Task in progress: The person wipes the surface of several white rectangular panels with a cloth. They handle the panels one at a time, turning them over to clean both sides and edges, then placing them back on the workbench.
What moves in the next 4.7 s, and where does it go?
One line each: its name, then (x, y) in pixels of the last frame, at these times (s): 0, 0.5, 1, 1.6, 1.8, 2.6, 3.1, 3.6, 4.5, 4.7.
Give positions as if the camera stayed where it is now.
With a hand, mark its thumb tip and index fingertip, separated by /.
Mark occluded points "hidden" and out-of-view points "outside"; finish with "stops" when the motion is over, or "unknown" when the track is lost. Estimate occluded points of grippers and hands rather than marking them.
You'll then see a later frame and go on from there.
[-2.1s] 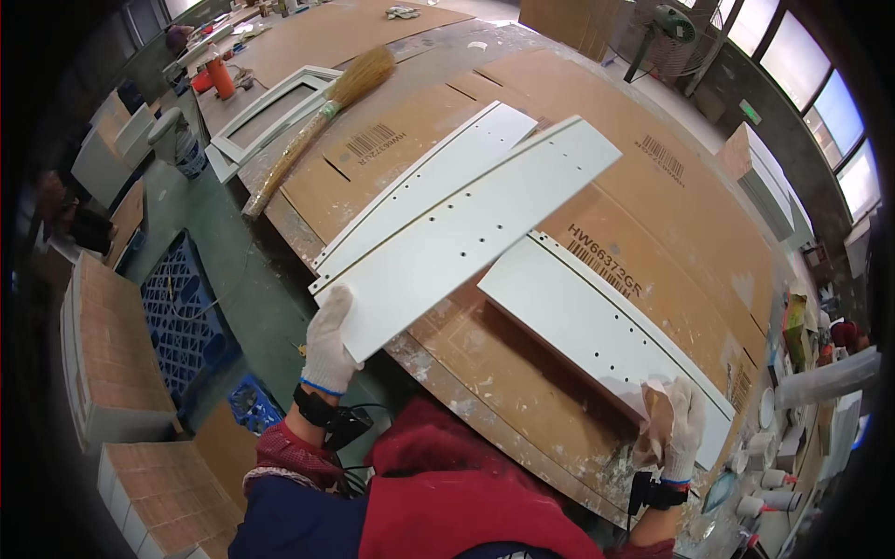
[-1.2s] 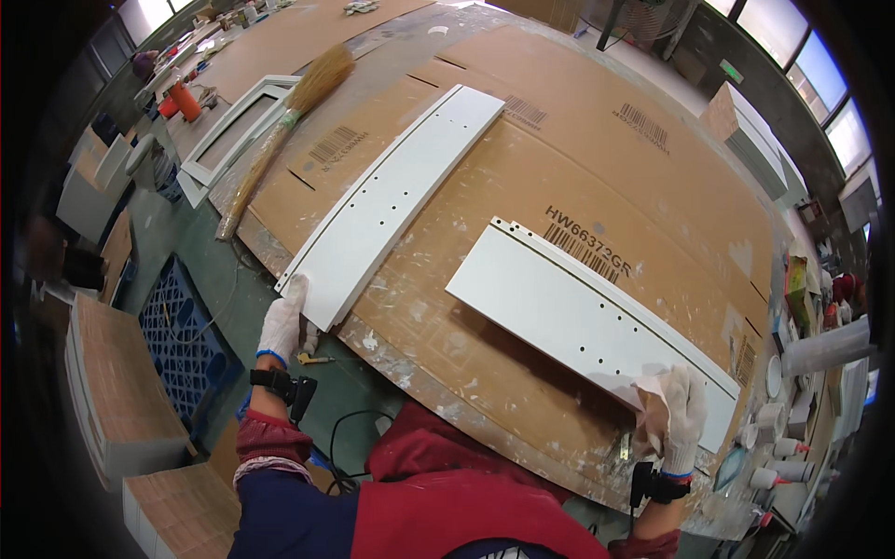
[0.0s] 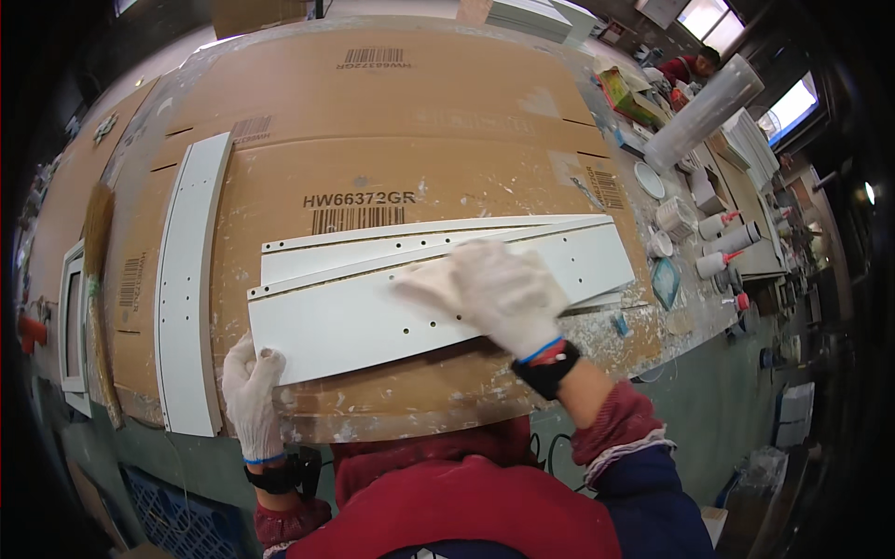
white drilled panel: (434, 300) (435, 310) (457, 293) (430, 324) (441, 316) (469, 299) (449, 299) (474, 283) (441, 290) (439, 295)
off-white wiping cloth: (454, 284) (480, 259) (409, 337) (515, 285) (624, 234) (409, 296) (411, 322) (383, 388) (454, 380) (437, 397)
left hand: (269, 353)/(264, 336) (278, 373)/(290, 367) (318, 386)/(314, 363) (302, 394)/(316, 380) (303, 392)/(318, 375) (369, 395)/(376, 358) (371, 386)/(379, 357) (326, 363)/(375, 347) (305, 377)/(326, 364) (306, 380)/(327, 370)
right hand: (461, 279)/(464, 259) (472, 262)/(483, 240) (327, 378)/(331, 364) (532, 267)/(533, 252) (629, 222)/(634, 226) (402, 298)/(391, 286) (425, 280)/(420, 273) (375, 405)/(357, 391) (392, 409)/(383, 389) (466, 386)/(463, 369)

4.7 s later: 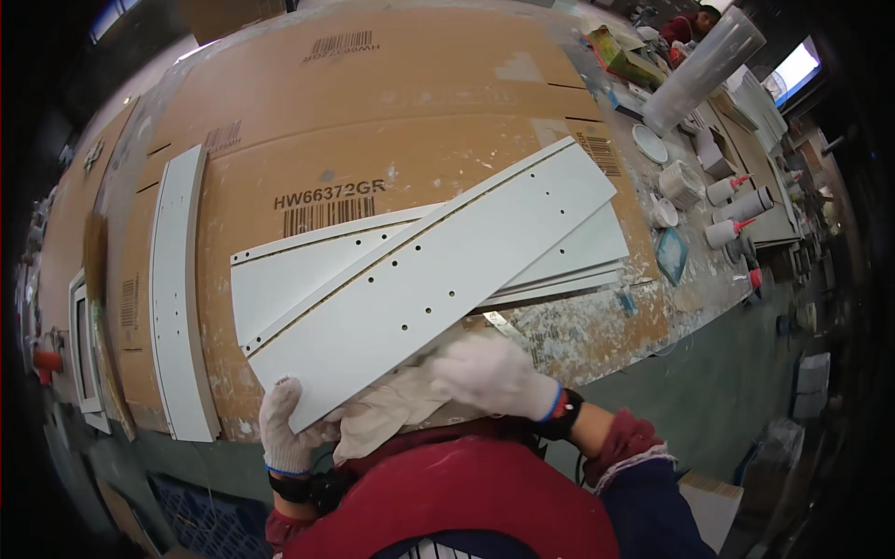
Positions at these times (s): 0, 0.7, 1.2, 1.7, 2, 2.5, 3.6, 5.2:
white drilled panel: (424, 282) (435, 292) (439, 287) (423, 292) (445, 280) (443, 289) (435, 299) (452, 281)
small metal scraper blade: (501, 326) (486, 329) (479, 347) (352, 308) (434, 232) (515, 163) hidden (599, 153)
left hand: (286, 384)/(307, 372) (291, 398)/(308, 388) (300, 396)/(309, 384) (321, 401)/(319, 385) (332, 407)/(322, 390) (332, 411)/(323, 397) (311, 408)/(316, 395) (345, 404)/(346, 389)
right hand: (445, 383)/(442, 365) (493, 339)/(498, 327) (495, 359)/(499, 352) (418, 315)/(411, 302) (335, 327)/(336, 316) (521, 162)/(532, 159) (483, 192)/(485, 187) (604, 164)/(608, 158)

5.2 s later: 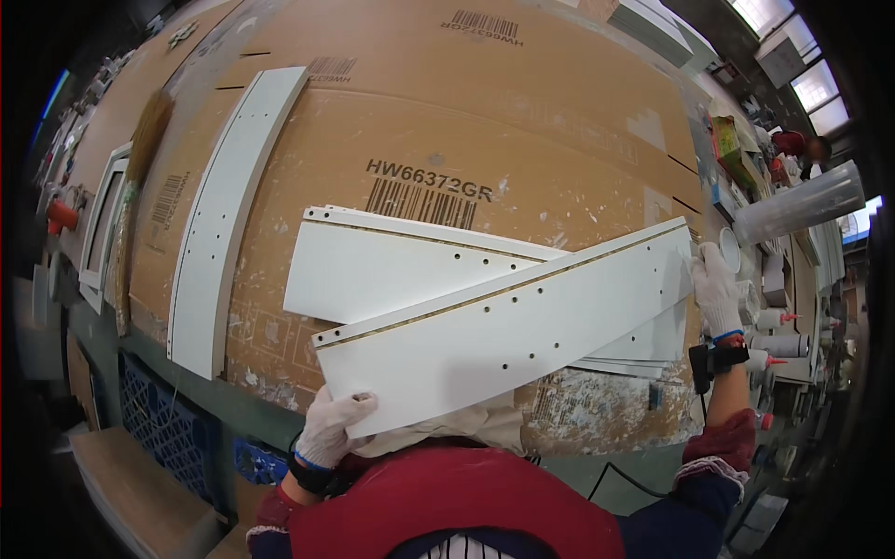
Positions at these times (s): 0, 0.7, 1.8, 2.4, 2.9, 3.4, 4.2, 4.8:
white drilled panel: (523, 321) (541, 326) (537, 331) (526, 332) (537, 323) (541, 321) (548, 316) (541, 321)
small metal scraper blade: (695, 252) hidden hidden (629, 273) (585, 288) (433, 386) (458, 386) (499, 375)
left hand: (372, 402)/(375, 384) (440, 422)/(454, 393) (447, 427)/(459, 396) (369, 350)/(439, 344) (354, 340)/(432, 333) (364, 338)/(432, 327) (351, 336)/(423, 328) (369, 339)/(439, 331)
right hand: (692, 260)/(697, 255) (372, 370)/(368, 360) (372, 386)/(367, 376) (629, 282)/(635, 274) (586, 309)/(589, 302) (447, 402)/(435, 395) (473, 404)/(470, 390) (514, 388)/(512, 382)

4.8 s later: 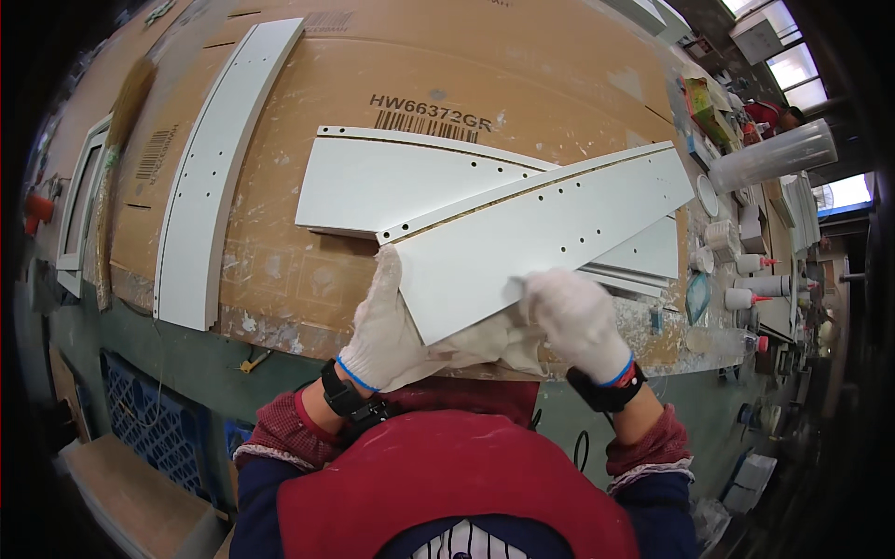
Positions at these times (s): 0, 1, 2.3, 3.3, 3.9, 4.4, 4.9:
white drilled panel: (559, 218) (564, 218) (562, 220) (559, 222) (557, 220) (561, 223) (516, 228)
small metal scraper blade: (517, 285) (600, 255) (596, 257) (601, 242) (536, 263) (607, 231) (499, 248)
left hand: (389, 247)/(457, 240) (382, 246)/(436, 242) (385, 248)/(440, 240) (383, 252)/(435, 244) (391, 250)/(452, 240) (434, 299)/(445, 278) (361, 313)/(369, 291)
right hand: (534, 298)/(531, 291) (610, 272)/(610, 254) (616, 271)/(606, 256) (608, 256)/(607, 245) (544, 291)/(535, 277) (613, 246)/(615, 237) (523, 270)/(515, 259)

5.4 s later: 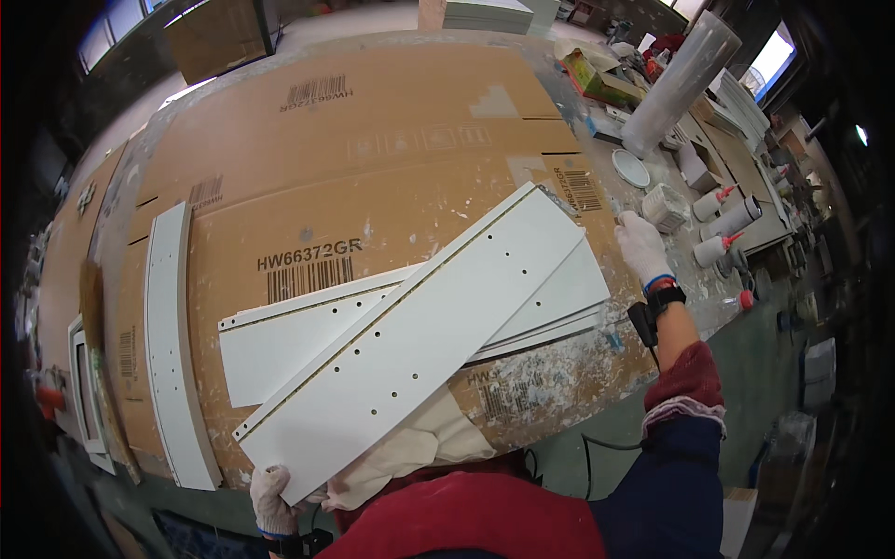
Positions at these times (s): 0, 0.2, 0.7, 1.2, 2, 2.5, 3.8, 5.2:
white drilled panel: (389, 356) (384, 361) (375, 371) (380, 378) (388, 382) (370, 368) (358, 375) (390, 370)
small metal scraper blade: (618, 221) (606, 232) hidden hidden hidden (533, 365) (529, 385) (529, 385)
small blue touch-up tool: (613, 340) (613, 340) (613, 340) (613, 340) (613, 340) (613, 340) (606, 238) (609, 234)
left hand: (281, 467)/(292, 446) (272, 466)/(284, 455) (246, 462)/(272, 457) (250, 464)/(273, 463) (253, 470)/(267, 465) (240, 459)/(253, 449) (243, 460)/(257, 457) (260, 452)/(272, 458)
right hand: (621, 228)/(625, 224) (611, 246)/(610, 241) (447, 329)/(434, 319) (475, 231)/(467, 218) (590, 181)/(593, 180) (541, 374)/(539, 362) (610, 241)/(614, 219) (611, 234)/(614, 213)

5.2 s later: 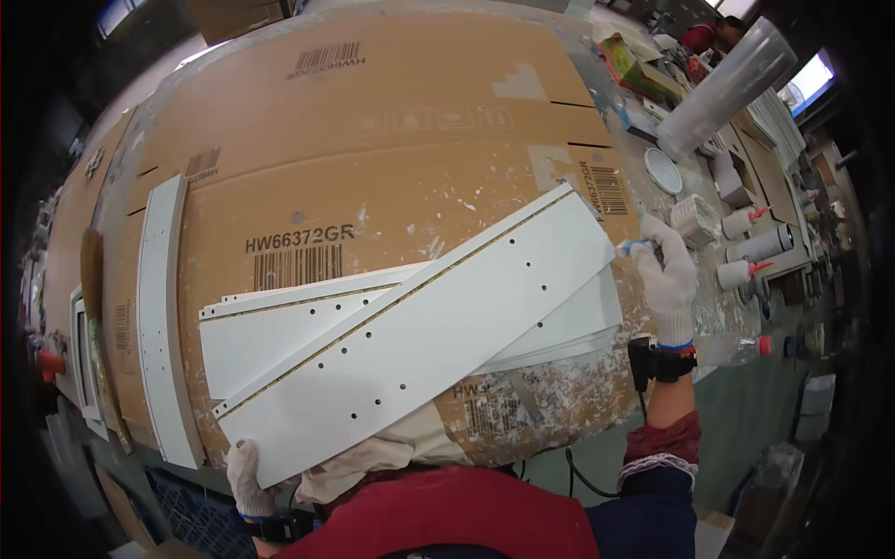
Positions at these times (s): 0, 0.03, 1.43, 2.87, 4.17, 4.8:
white drilled panel: (380, 361) (378, 360) (424, 342) (444, 333) (428, 340) (428, 341)
small blue touch-up tool: (633, 247) (626, 244) (577, 334) (525, 431) (476, 229) (464, 233)
left hand: (242, 436)/(255, 442) (243, 439)/(256, 443) (326, 461)/(339, 440) (335, 446)/(343, 436) (336, 464)/(343, 431) (336, 469)/(347, 436)
right hand: (635, 246)/(642, 222) (633, 247)/(639, 222) (579, 336)/(593, 300) (543, 423)/(526, 403) (480, 224)/(471, 188) (480, 231)/(461, 202)

